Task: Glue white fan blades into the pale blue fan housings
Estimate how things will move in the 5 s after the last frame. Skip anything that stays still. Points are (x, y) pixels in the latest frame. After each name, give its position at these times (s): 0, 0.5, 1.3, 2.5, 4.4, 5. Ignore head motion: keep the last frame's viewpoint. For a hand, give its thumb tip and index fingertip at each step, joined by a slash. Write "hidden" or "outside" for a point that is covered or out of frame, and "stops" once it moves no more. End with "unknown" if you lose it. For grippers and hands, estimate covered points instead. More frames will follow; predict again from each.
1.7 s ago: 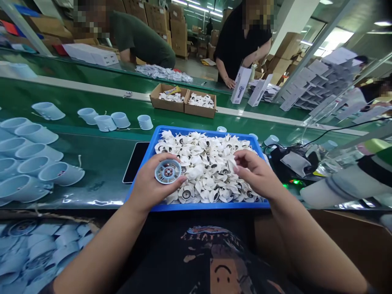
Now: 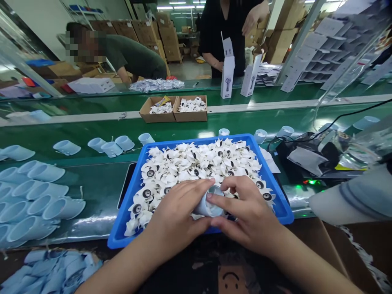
left hand: (216, 213)/(217, 185) (217, 212)/(220, 179) (212, 211)/(221, 180) (166, 130)/(162, 127) (183, 189)/(176, 170) (182, 187)/(176, 170)
right hand: (219, 214)/(211, 200) (222, 224)/(216, 196) (222, 227)/(218, 194) unknown

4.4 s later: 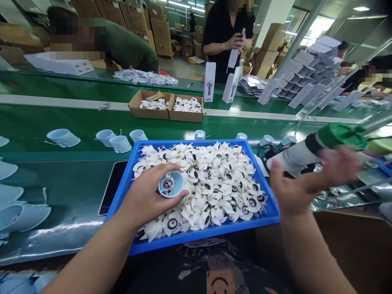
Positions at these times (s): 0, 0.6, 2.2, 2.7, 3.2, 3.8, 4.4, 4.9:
white glue dispenser with green cap: (315, 149) (315, 149) (315, 149) (324, 173) (332, 172) (302, 131) (306, 131) (332, 166)
pale blue fan housing: (171, 184) (168, 184) (209, 174) hidden hidden hidden hidden hidden
white fan blade: hidden (223, 166) (210, 176) hidden hidden hidden hidden hidden
pale blue fan housing: hidden hidden hidden hidden hidden (226, 216) (223, 223) (164, 181)
left hand: (186, 190)/(179, 171) (185, 189)/(178, 171) (206, 177)/(211, 155) (180, 133)/(175, 130) unknown

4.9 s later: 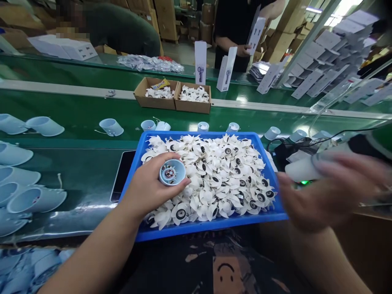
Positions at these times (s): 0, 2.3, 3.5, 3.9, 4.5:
pale blue fan housing: hidden hidden (245, 235) (245, 232) (181, 184)
left hand: (189, 179)/(180, 160) (181, 126)/(172, 123) (244, 229)/(250, 210) (252, 238)/(249, 215) (198, 186)/(188, 166)

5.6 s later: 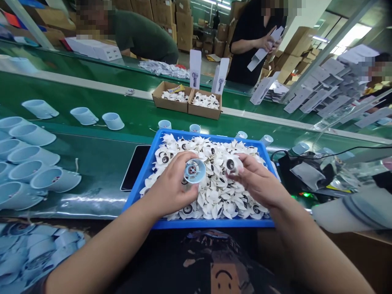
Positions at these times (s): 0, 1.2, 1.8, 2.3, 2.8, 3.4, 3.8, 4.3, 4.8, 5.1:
white glue dispenser with green cap: (358, 208) (358, 208) (372, 196) (382, 137) (373, 151) (352, 166) stops
pale blue fan housing: (194, 171) (223, 123) (233, 131) stops
pale blue fan housing: (164, 125) (164, 125) (195, 112) (239, 199) (249, 215) (194, 169) (191, 171) (210, 179) (224, 183) (231, 178)
white fan blade: hidden hidden hidden hidden hidden hidden hidden (244, 176) (223, 184) (233, 181)
left hand: (197, 185)/(200, 160) (214, 130)/(217, 119) (192, 121)/(188, 106) (230, 217)/(246, 182) (263, 230)/(253, 204) (204, 177)/(198, 160) (202, 180)/(196, 162) (209, 194)/(214, 166) (224, 194)/(228, 172) (226, 188)/(233, 168)
right hand: (235, 166)/(228, 161) (256, 199)/(257, 190) (361, 205)/(342, 188) outside/(343, 122) unknown

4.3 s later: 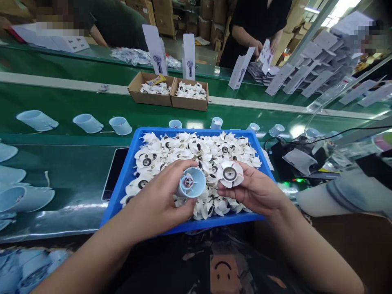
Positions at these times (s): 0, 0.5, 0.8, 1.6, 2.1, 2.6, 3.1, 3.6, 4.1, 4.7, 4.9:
white glue dispenser with green cap: (352, 189) (352, 189) (352, 189) (352, 189) (380, 176) (381, 173) hidden (355, 159) (343, 161) stops
pale blue fan housing: (191, 182) (208, 185) (217, 179) (222, 109) (214, 127) stops
white fan blade: (230, 174) (208, 186) (219, 180) hidden hidden hidden hidden hidden hidden hidden hidden
pale blue fan housing: (175, 124) (175, 124) (175, 124) (177, 111) (178, 108) (213, 208) (244, 231) (224, 218) (169, 179) (169, 184) (169, 185)
left hand: (194, 197)/(198, 166) (211, 195)/(213, 171) (213, 187)/(219, 166) (207, 121)/(208, 106) (181, 117)/(174, 105) (201, 219)/(216, 188) (251, 238)/(242, 206) (230, 234)/(229, 191) (186, 184)/(177, 166) (188, 192)/(182, 171) (189, 192)/(182, 171)
right hand: (236, 179)/(226, 169) (214, 188)/(212, 179) (226, 183)/(223, 173) unknown

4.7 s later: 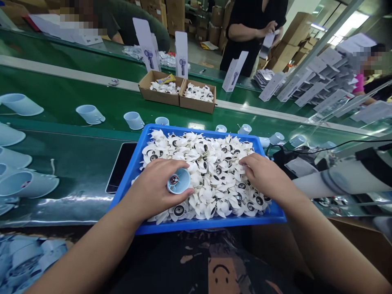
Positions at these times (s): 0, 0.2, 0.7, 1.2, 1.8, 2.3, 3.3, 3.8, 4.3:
white glue dispenser with green cap: (349, 174) (349, 174) (349, 174) (349, 174) (349, 174) outside hidden (370, 176) (356, 168)
pale blue fan housing: (178, 180) (179, 181) (197, 185) (222, 198) hidden hidden hidden hidden hidden
white fan blade: hidden hidden (244, 180) (224, 197) hidden hidden hidden hidden hidden
pale blue fan housing: (90, 114) (90, 114) (90, 114) (90, 114) (90, 114) (170, 90) (234, 224) (207, 199) (177, 181)
left hand: (194, 190)/(188, 169) (194, 190)/(188, 169) (201, 198)/(200, 165) (224, 210)/(227, 182) (192, 123)/(186, 117) (167, 107)/(152, 84) (250, 241)/(242, 213) (214, 211)/(214, 175) (191, 192)/(187, 171)
right hand: (246, 168)/(239, 164) (241, 168)/(236, 163) (253, 185)/(240, 174) (224, 197)/(223, 193) unknown

